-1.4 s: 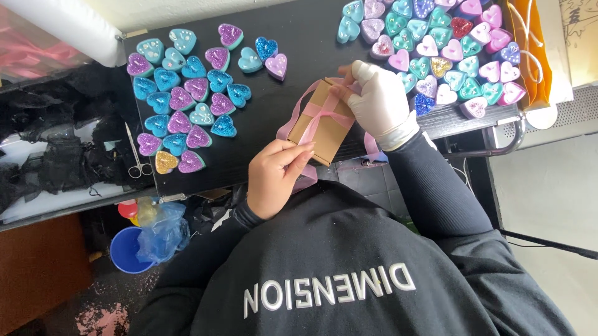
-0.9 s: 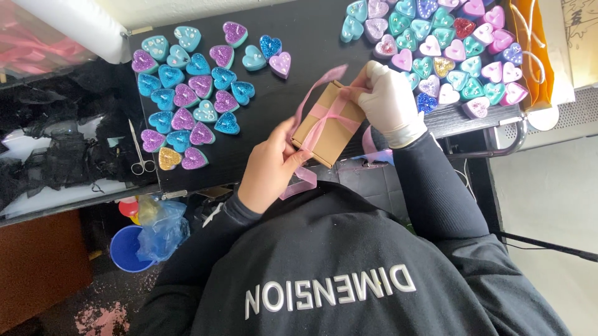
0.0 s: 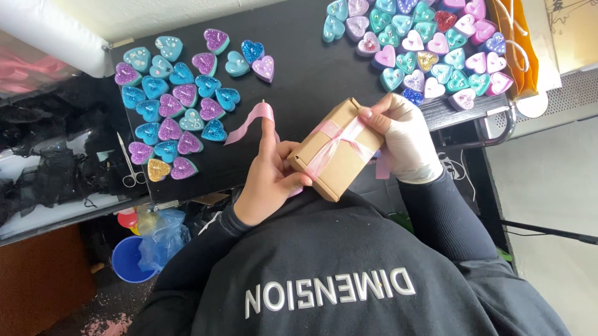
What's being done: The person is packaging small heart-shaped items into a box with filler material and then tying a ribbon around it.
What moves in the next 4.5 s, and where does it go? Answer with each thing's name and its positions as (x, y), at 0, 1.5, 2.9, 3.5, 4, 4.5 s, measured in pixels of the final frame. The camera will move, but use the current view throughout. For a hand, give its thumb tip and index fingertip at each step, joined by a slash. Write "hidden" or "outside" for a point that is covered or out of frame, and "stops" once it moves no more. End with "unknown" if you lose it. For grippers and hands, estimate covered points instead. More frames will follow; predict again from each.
small brown cardboard box: (336, 149) (329, 196) (333, 196) (334, 194) (331, 185) (321, 179)
sheer pink ribbon: (335, 138) (330, 192) (333, 192) (333, 190) (328, 173) (318, 165)
left hand: (307, 179)/(263, 111) (323, 115)/(334, 51) (292, 94)/(253, 88) (332, 130)/(334, 127) (332, 171)/(331, 162) (322, 170)/(322, 162)
right hand: (367, 109)/(374, 112) (331, 167)/(329, 141) (332, 161)/(338, 128) (333, 163)/(344, 131) (334, 146)/(339, 119) (332, 142)/(323, 118)

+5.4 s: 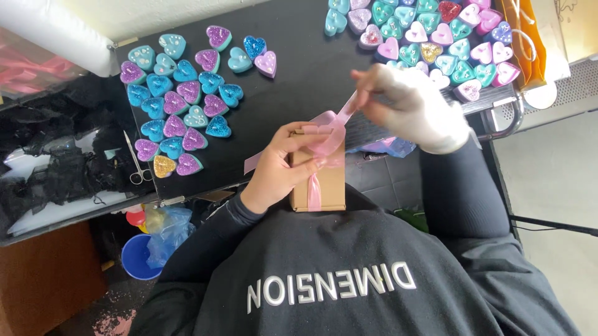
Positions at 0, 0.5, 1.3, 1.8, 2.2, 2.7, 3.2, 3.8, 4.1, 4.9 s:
small brown cardboard box: (318, 169) (313, 154) (317, 133) (317, 128) (320, 130) (347, 130) stops
sheer pink ribbon: (322, 149) (315, 134) (313, 131) (312, 124) (316, 124) (341, 129) (340, 127) (343, 127) (342, 128) (343, 123)
left hand: (319, 167)/(324, 142) (319, 149)/(303, 113) (312, 129)/(285, 103) (310, 128)/(288, 104) (311, 127)/(288, 101) (314, 118)/(312, 93) (313, 116)/(297, 125) (317, 95)/(311, 99) (305, 100)/(305, 106) (335, 131)/(334, 108)
right hand: (360, 111)/(358, 107) (343, 162)/(356, 145) (347, 172)/(364, 173) (319, 167)/(323, 140) (325, 172)/(336, 145) (371, 164)/(360, 137) (370, 162)/(358, 138) (370, 163)/(361, 138) (363, 168)/(355, 136) (361, 153)/(353, 129)

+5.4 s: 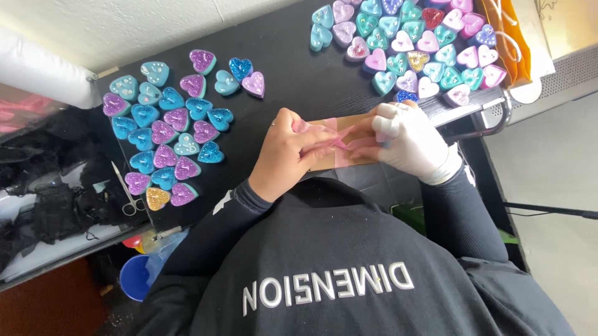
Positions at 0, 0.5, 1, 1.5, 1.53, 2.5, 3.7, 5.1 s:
small brown cardboard box: (342, 141) (342, 139) (341, 141) (342, 142) (341, 141) (338, 141) (342, 142) (323, 131)
sheer pink ribbon: (339, 141) (342, 137) (343, 139) (341, 139) (340, 139) (339, 141) (340, 142) (327, 128)
left hand: (331, 152)/(336, 132) (329, 151)/(338, 133) (329, 152)/(339, 130) (331, 153)/(341, 131) (331, 153)/(341, 131) (329, 150)/(335, 134) (322, 140)/(332, 132) (315, 136)/(312, 136)
right hand: (356, 161)/(353, 136) (357, 144)/(350, 134) (346, 148)/(354, 130) (357, 144)/(347, 135) (356, 142)/(350, 135) (354, 146)/(353, 135) (346, 156)/(350, 138) (319, 144)/(340, 127)

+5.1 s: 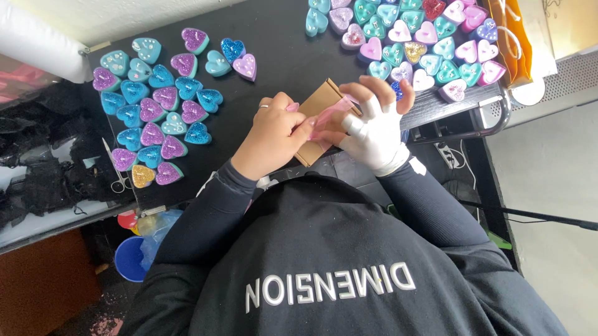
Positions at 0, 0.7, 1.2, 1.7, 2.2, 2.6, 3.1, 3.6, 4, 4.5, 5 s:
small brown cardboard box: (320, 121) (323, 122) (321, 121) (326, 125) (332, 132) (332, 133) (327, 135) (321, 135) (328, 133) (327, 146) (329, 143)
sheer pink ribbon: (325, 119) (327, 111) (321, 138) (320, 137) (325, 139) (322, 140) (321, 140) (320, 133) (325, 134) (325, 146) (322, 146)
left hand: (312, 126)/(309, 126) (314, 123)/(308, 126) (313, 125)/(307, 125) (321, 168)/(315, 105) (318, 167)/(326, 109) (316, 166)/(327, 108) (311, 171)/(324, 113) (309, 166)/(296, 112) (302, 143)/(291, 150) (303, 141)/(280, 158) (290, 140)/(278, 153)
right hand: (316, 135)/(338, 118) (314, 149)/(319, 142) (377, 163)/(375, 135) (485, 101)/(491, 92) (434, 82)/(450, 61) (328, 167)/(342, 126) (347, 139)/(354, 136) (345, 118)/(353, 117) (343, 113)/(350, 106) (358, 140)/(353, 121) (387, 129)/(373, 148)

